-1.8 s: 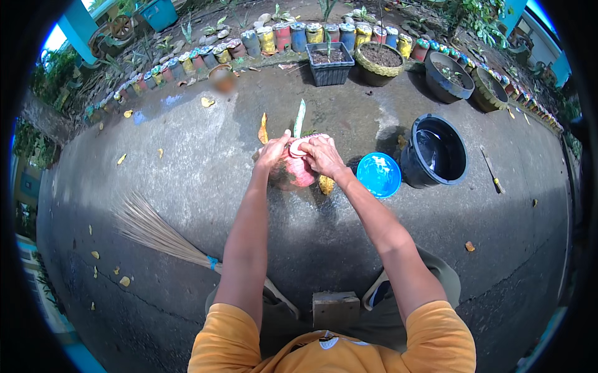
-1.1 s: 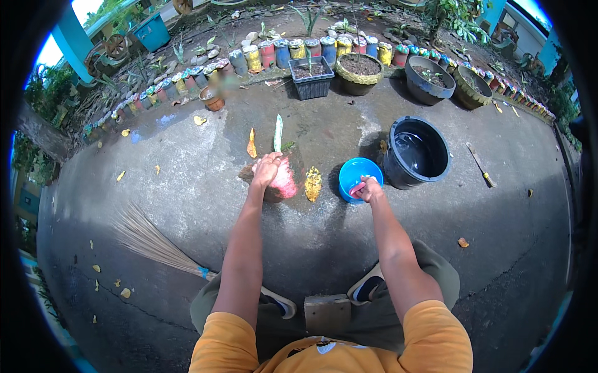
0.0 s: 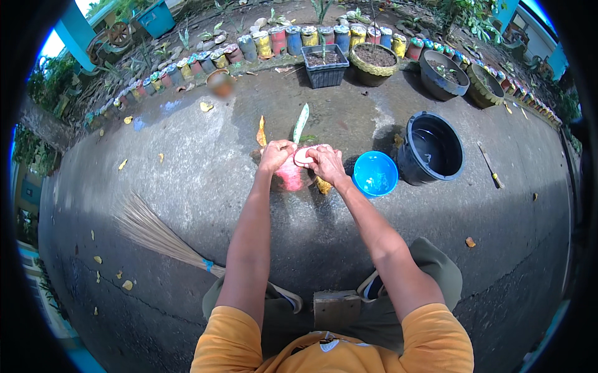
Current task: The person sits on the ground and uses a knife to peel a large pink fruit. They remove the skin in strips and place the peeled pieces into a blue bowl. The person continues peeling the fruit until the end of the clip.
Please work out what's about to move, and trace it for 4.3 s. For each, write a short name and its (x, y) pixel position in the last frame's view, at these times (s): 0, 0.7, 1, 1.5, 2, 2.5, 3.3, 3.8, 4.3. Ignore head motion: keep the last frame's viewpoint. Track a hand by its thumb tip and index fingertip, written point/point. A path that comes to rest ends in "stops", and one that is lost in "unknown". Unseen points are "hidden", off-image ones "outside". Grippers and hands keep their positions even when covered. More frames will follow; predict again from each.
red and white scrub brush: (306, 157) (300, 160) (308, 157) (302, 158) (376, 172) (380, 170) (298, 157) (319, 159) (301, 166)
right hand: (310, 166)/(310, 158) (305, 170)/(302, 164) (310, 166)/(309, 158) (306, 170)/(304, 161) (365, 177)/(375, 173) (371, 169)/(379, 172) (301, 171)/(308, 149) (312, 170)/(326, 151) (303, 179)/(310, 157)

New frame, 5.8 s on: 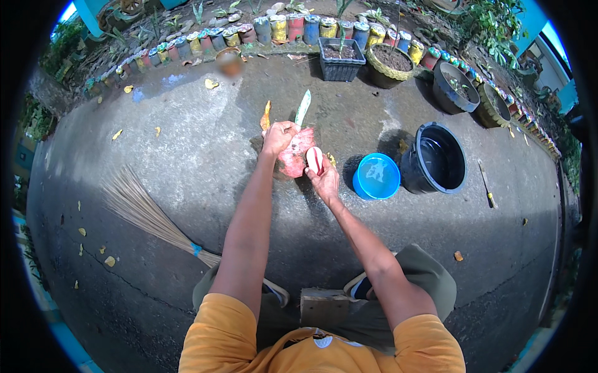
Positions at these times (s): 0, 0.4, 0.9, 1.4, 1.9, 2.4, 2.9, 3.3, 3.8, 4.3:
red and white scrub brush: (315, 160) (314, 161) (298, 160) (320, 161) (312, 164) (306, 162) (318, 161) (318, 166) (310, 171) (306, 176)
right hand: (307, 172)/(322, 155) (307, 172)/(320, 154) (297, 173)/(308, 152) (309, 169)/(325, 155) (303, 173)/(318, 158) (303, 171)/(317, 154) (308, 168)/(327, 154) (306, 173)/(321, 160) (300, 179)/(312, 166) (298, 181)/(308, 168)

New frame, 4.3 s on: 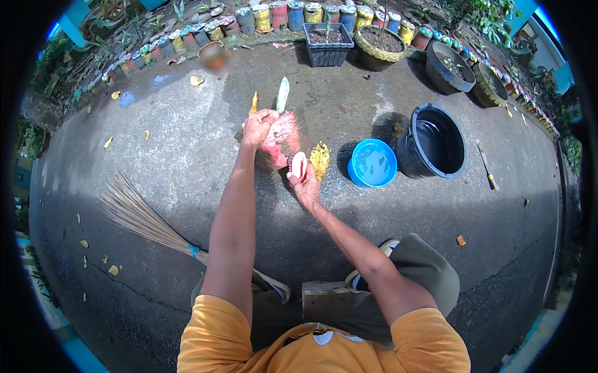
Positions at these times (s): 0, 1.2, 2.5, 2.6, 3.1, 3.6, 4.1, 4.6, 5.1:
red and white scrub brush: (299, 167) (308, 150) (363, 158) (357, 152) (289, 114) (371, 166) (284, 125) (307, 122) (289, 160)
right hand: (291, 173)/(300, 159) (298, 158)/(315, 141) (364, 149)/(364, 148) (358, 146)/(355, 144) (289, 112)/(289, 105) (371, 156)/(373, 157) (286, 136)/(292, 114) (297, 132)/(310, 112) (297, 170)/(291, 149)

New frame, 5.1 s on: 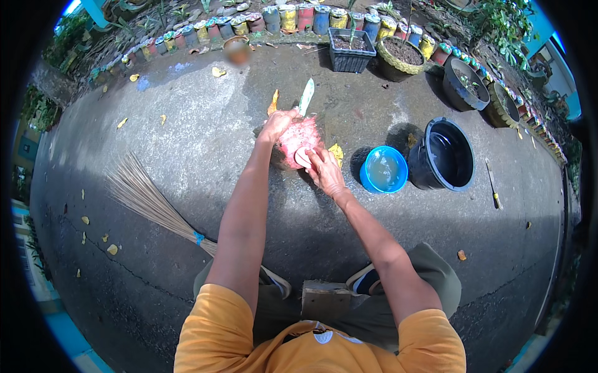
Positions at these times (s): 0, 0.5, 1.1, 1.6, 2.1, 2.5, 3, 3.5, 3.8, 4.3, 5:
pink flower pot with plant: (297, 143) (299, 143) (289, 148) (289, 149) (281, 155) (282, 156) (283, 155) (284, 155) stops
red and white scrub brush: (306, 158) (311, 178) (316, 145) (304, 145) (296, 151) (305, 147) (300, 143) (311, 138) (383, 162) (358, 155) (307, 140)
left hand: (296, 110)/(296, 118) (300, 114)/(299, 119) (294, 127)/(294, 124) (294, 124)/(295, 125) (286, 134)/(288, 134) (288, 136)/(289, 134) (289, 133)/(289, 132) (289, 132)/(288, 129) (290, 132)/(289, 131) (290, 134)/(291, 131) (282, 112)/(289, 126)
right hand: (311, 168)/(309, 147) (313, 187)/(310, 168) (309, 155)/(321, 136) (300, 155)/(311, 135) (294, 161)/(305, 141) (296, 156)/(312, 140) (294, 149)/(311, 135) (303, 145)/(321, 132) (374, 160)/(390, 160) (362, 148)/(356, 147) (303, 149)/(314, 125)

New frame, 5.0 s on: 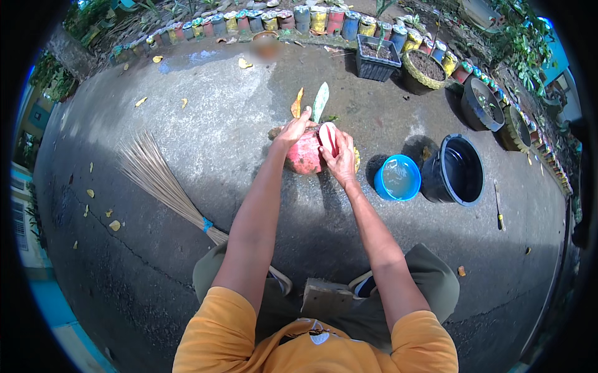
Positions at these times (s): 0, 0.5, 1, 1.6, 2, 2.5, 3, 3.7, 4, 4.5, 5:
red and white scrub brush: (329, 140) (342, 142) (334, 141) (329, 149) (333, 156) (335, 165) (311, 163) (325, 172) (332, 175) (334, 162) (335, 144)
left hand: (308, 109)/(311, 124) (309, 110)/(310, 125) (311, 129)/(310, 127) (311, 127)/(312, 126) (311, 126)/(310, 125) (315, 126)/(313, 124) (317, 125)/(315, 122) (317, 125)/(315, 123) (316, 125)/(313, 123) (312, 124)/(310, 123) (307, 127)/(310, 123)
right hand: (324, 147)/(338, 126) (327, 149)/(343, 134) (323, 150)/(339, 135) (322, 158)/(337, 143) (323, 163)/(338, 150) (320, 172)/(337, 159) (311, 171)/(324, 153) (314, 173)/(330, 167) (319, 173)/(334, 169) (325, 168)/(340, 154) (333, 157)/(332, 141)

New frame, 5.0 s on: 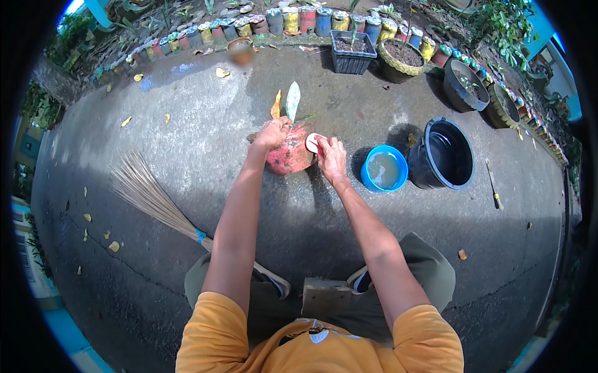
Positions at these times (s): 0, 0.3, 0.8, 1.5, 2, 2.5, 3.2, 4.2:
red and white scrub brush: (316, 143) (314, 138) (382, 169) (298, 127) (306, 129) (287, 138) (304, 135) (294, 152)
right hand: (316, 155)/(313, 139) (323, 147)/(315, 134) (379, 176)/(378, 160) (303, 140)/(302, 118) (310, 135)/(303, 130) (301, 143)/(295, 140) (312, 145)/(304, 139) (307, 158)/(299, 154)

